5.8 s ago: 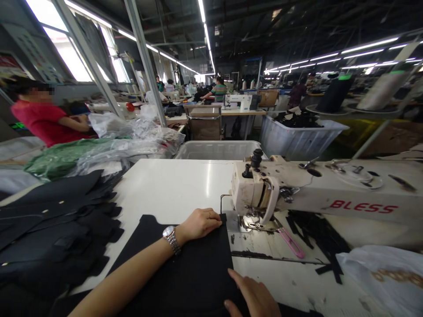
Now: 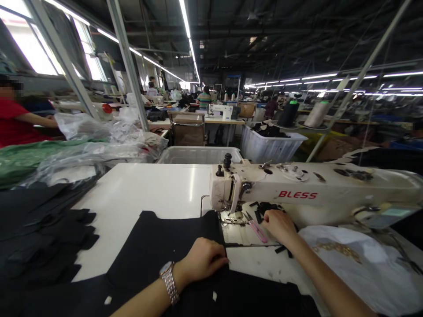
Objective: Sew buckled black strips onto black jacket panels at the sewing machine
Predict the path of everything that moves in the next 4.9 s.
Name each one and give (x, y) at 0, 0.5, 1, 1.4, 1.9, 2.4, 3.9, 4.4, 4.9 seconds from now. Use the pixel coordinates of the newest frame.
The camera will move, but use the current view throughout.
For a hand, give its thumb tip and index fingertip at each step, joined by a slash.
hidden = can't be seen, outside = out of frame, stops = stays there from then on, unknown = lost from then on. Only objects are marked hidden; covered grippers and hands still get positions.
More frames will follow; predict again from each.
short black strip: (264, 217) (230, 246) (230, 249) (230, 248) (230, 248) (225, 244) (226, 247) (225, 250) (223, 252)
small gold buckle: hidden hidden (315, 246) (314, 243) (268, 247) (230, 242) (228, 245) (225, 248) (223, 250)
left hand: (228, 261)/(224, 263) (229, 251)/(229, 250) (229, 252)/(228, 251) (229, 251)/(227, 250) (227, 251)/(227, 251) (224, 244)/(221, 247) (223, 251)/(231, 247) (225, 255)/(223, 252) (224, 254)/(220, 253)
right hand: (267, 222)/(265, 224) (236, 246)/(237, 247) (316, 247)/(322, 248) (318, 245)/(316, 245) (271, 248)/(269, 246) (233, 244)/(232, 239) (230, 247)/(231, 248) (227, 248)/(225, 250) (225, 248)/(226, 251)

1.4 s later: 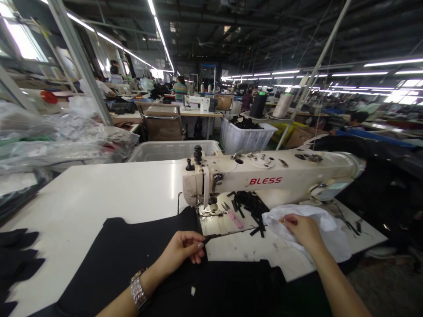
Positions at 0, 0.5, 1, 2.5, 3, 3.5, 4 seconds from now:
short black strip: (207, 240) (206, 240) (202, 237) (203, 240) (201, 243) stops
small gold buckle: (281, 220) (242, 232) (207, 234) (204, 238) (201, 241) stops
left hand: (205, 243)/(205, 242) (203, 244)/(204, 243) (200, 237)/(197, 241) (198, 244)/(207, 239) (201, 249)/(200, 245) (199, 248)/(196, 247) (198, 247)/(194, 247)
right hand: (284, 221)/(283, 222) (244, 233)/(243, 231) (209, 236)/(209, 231) (207, 238)/(208, 239) (204, 241)/(201, 242) (201, 241)/(203, 244) (204, 239)/(205, 242)

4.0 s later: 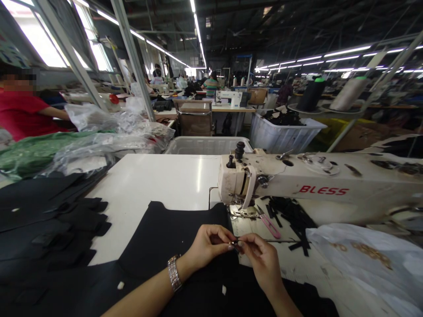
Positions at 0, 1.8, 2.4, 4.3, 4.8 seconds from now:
black jacket panel: (178, 271) (178, 271) (193, 262) (197, 251) (197, 248)
short black strip: (235, 244) (232, 245) (226, 209) hidden hidden
left hand: (234, 249)/(228, 247) (231, 251)/(233, 249) (225, 215)/(220, 218) (222, 209)/(226, 211) (222, 209)/(226, 211)
right hand: (239, 242)/(239, 245) (237, 248)/(235, 249) (240, 284)/(238, 265) (240, 276)/(237, 262) (243, 277)/(237, 262)

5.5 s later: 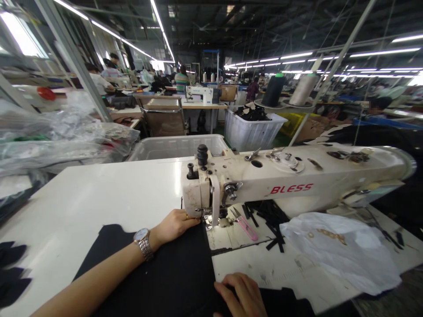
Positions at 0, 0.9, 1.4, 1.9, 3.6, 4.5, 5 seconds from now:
black jacket panel: (159, 286) (147, 294) outside outside hidden hidden hidden
left hand: (195, 222)/(200, 223) (182, 227)/(190, 227) (153, 248)/(162, 244) outside outside (184, 277)/(191, 247) (188, 268)/(189, 240)

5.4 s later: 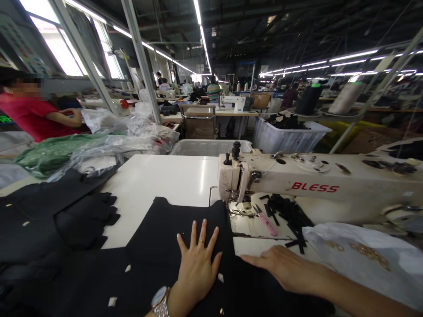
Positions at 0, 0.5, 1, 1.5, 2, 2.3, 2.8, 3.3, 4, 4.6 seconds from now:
black jacket panel: (178, 269) (183, 265) (190, 244) stops
short black strip: hidden hidden (290, 217) (272, 224) (258, 241) (257, 240) (250, 230) (251, 234) (252, 233) (249, 240)
small gold buckle: hidden hidden hidden hidden (335, 242) (332, 241) (256, 230) (248, 235) (255, 233) (249, 236)
left hand: (217, 249)/(219, 226) (214, 253)/(220, 231) (251, 242)/(244, 248) (255, 237)/(258, 229) (260, 242)/(254, 249) (259, 241)/(253, 248) (250, 229)/(246, 238) (250, 233)/(244, 240) (248, 232)/(254, 240) (249, 242)/(244, 238)
right hand: (274, 261)/(242, 253) (270, 255)/(257, 250) (296, 220)/(292, 223) (274, 228)/(272, 227) (339, 246)/(333, 244) (335, 244)/(331, 245) (259, 233)/(257, 234) (248, 238)/(249, 228) (255, 233)/(256, 235) (249, 237)/(251, 244)

